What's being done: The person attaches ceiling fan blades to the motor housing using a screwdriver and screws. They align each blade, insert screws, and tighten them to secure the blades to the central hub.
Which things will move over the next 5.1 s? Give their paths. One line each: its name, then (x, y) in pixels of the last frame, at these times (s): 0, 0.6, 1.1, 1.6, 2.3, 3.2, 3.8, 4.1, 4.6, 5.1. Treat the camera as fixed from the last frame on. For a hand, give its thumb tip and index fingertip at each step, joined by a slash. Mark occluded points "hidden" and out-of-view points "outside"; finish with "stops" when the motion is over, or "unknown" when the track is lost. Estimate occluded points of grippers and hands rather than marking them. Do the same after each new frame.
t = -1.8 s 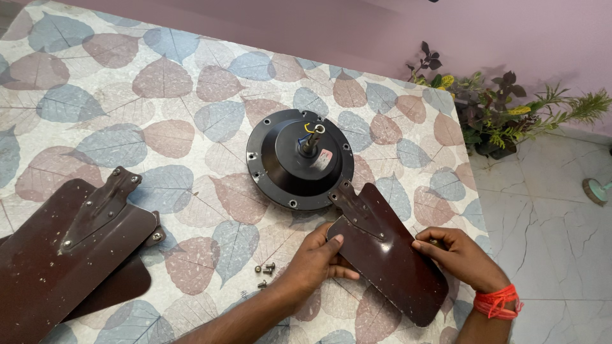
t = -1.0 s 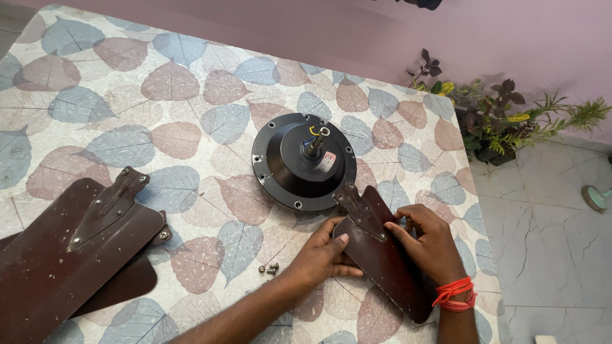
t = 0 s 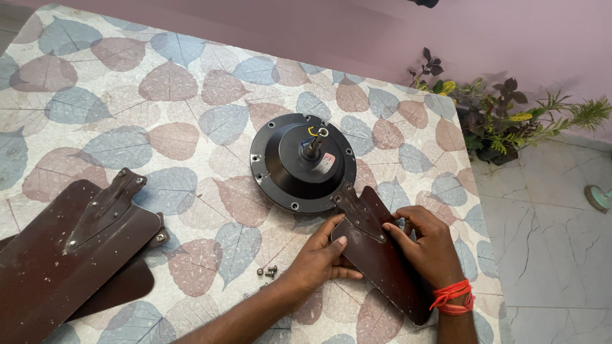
yellow-handled screwdriver: hidden hidden hidden hidden hidden (438, 221) (345, 263) (259, 262) (201, 257) (194, 243)
small metal screw: hidden hidden hidden hidden hidden hidden hidden hidden (252, 279) (272, 251)
left hand: (344, 236)/(342, 216) (344, 236)/(343, 218) (343, 236)/(343, 218) (343, 237)/(342, 218) (347, 237)/(341, 225) (318, 287)/(313, 251) (254, 309)/(253, 272) (235, 271)/(239, 255) (178, 278)/(178, 260) (180, 265)/(182, 249)
right hand: (387, 227)/(394, 218) (386, 226)/(393, 217) (387, 226)/(394, 217) (387, 226)/(393, 216) (388, 226)/(395, 215) (417, 212)/(428, 210) (370, 266)/(370, 252) (274, 279)/(282, 258) (252, 289)/(255, 283) (272, 255)/(276, 258)

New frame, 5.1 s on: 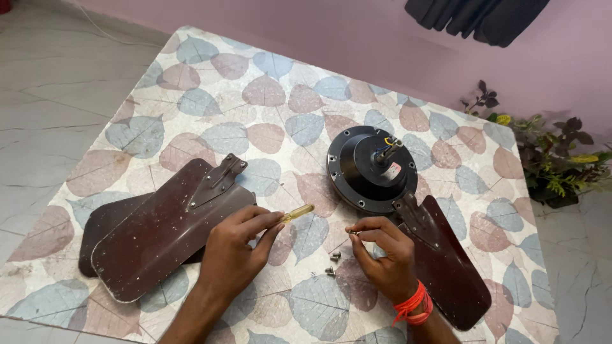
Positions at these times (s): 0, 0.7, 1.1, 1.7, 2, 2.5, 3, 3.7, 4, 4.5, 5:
small metal screw: (352, 232) (357, 233) (355, 233) (418, 198) (407, 203) (403, 207) (398, 209) stops
left hand: (281, 230)/(283, 218) (284, 239)/(284, 226) (292, 243)/(292, 224) (402, 258)/(383, 221) (395, 250)/(375, 219) (402, 230)/(402, 225) (406, 221)/(416, 221) (405, 222)/(409, 220) (406, 221)/(416, 224) (404, 223)/(400, 224) (404, 223)/(401, 222)
right hand: (352, 236)/(355, 238) (353, 238)/(363, 241) (352, 237)/(359, 238) (431, 196)/(431, 194) (425, 203)/(424, 201) (416, 206)/(417, 200) (416, 204)/(409, 203) (413, 202)/(408, 195) (413, 205)/(407, 198) stops

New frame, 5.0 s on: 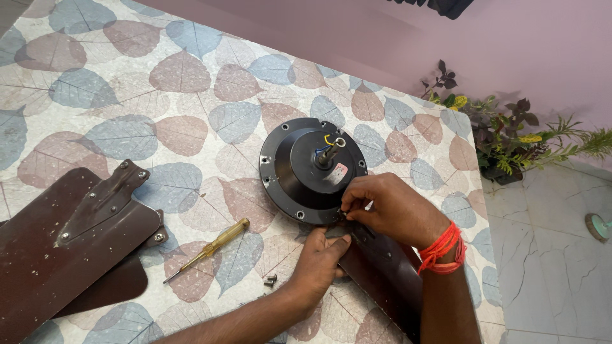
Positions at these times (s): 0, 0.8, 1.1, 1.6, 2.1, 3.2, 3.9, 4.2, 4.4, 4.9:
dark brown fan blade: (384, 271) (384, 273) (384, 272) (382, 273) (382, 275) (395, 300) (407, 251) (408, 246) (405, 242) (408, 246)
left hand: (347, 236)/(347, 232) (347, 235)/(346, 235) (346, 235)/(346, 233) (344, 236)/(344, 234) (345, 237)/(344, 234) (347, 254)/(355, 247) (352, 271)/(356, 258) (356, 271)/(360, 258) stops
right hand: (351, 218)/(346, 209) (345, 219)/(352, 209) (352, 221)/(355, 205) (348, 217)/(347, 210) (345, 219)/(345, 210) (307, 260)/(304, 245) (270, 284)/(261, 269) (258, 282)/(253, 275) (256, 283)/(250, 280) (240, 285)/(239, 278)

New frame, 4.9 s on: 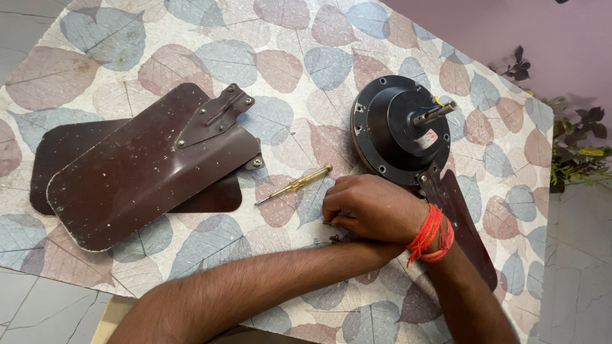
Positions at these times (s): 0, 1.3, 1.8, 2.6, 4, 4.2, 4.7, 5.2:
dark brown fan blade: (462, 229) (452, 242) (451, 245) stops
small metal screw: hidden (460, 168) (464, 168) (440, 172) (436, 170) stops
left hand: (408, 243)/(411, 230) (415, 201)/(407, 195) (415, 199)/(409, 194) (413, 202)/(403, 199) stops
right hand: (335, 227)/(334, 220) (459, 173)/(466, 166) (466, 175)/(473, 170) (446, 175)/(447, 166) (443, 176)/(443, 167) stops

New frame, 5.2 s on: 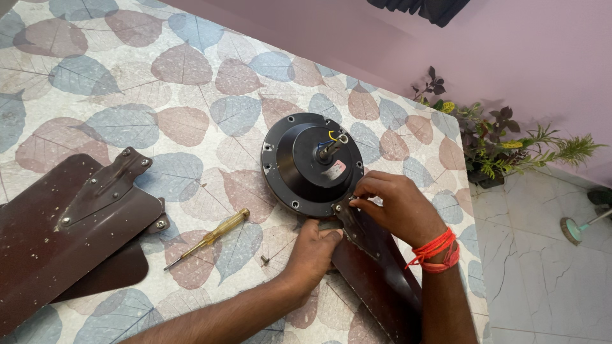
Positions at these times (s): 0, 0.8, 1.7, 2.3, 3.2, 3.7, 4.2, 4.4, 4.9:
yellow-handled screwdriver: (209, 239) (209, 239) (209, 239) (209, 239) (284, 202) (404, 186) (396, 183) stops
left hand: (337, 231)/(334, 229) (338, 231)/(334, 230) (337, 232)/(335, 228) (342, 233)/(343, 227) stops
right hand: (353, 204)/(358, 195) (354, 204)/(357, 197) (351, 204)/(354, 197) (331, 231)/(341, 225) (298, 217)/(295, 202) (418, 176)/(433, 176) (407, 175)/(421, 177) stops

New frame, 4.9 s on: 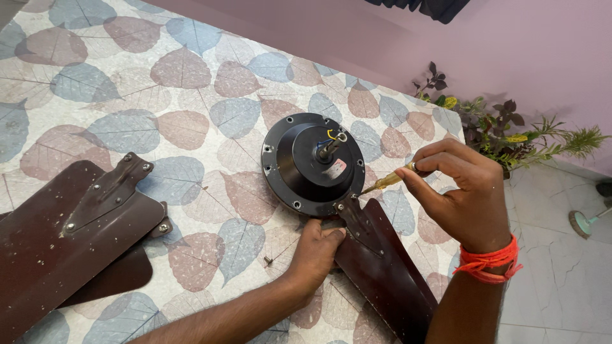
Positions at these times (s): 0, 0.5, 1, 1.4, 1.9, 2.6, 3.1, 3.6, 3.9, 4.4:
yellow-handled screwdriver: (388, 180) (384, 181) (385, 181) (385, 182) (383, 182) (378, 186) (367, 190) (365, 194) (366, 192) (347, 185)
right hand: (399, 172)/(416, 171) (398, 176)/(409, 176) (397, 175)/(413, 175) (395, 181)/(414, 179) (393, 182)/(413, 178) (389, 187)/(413, 184) (377, 193)/(395, 189) (376, 196)/(395, 193) stops

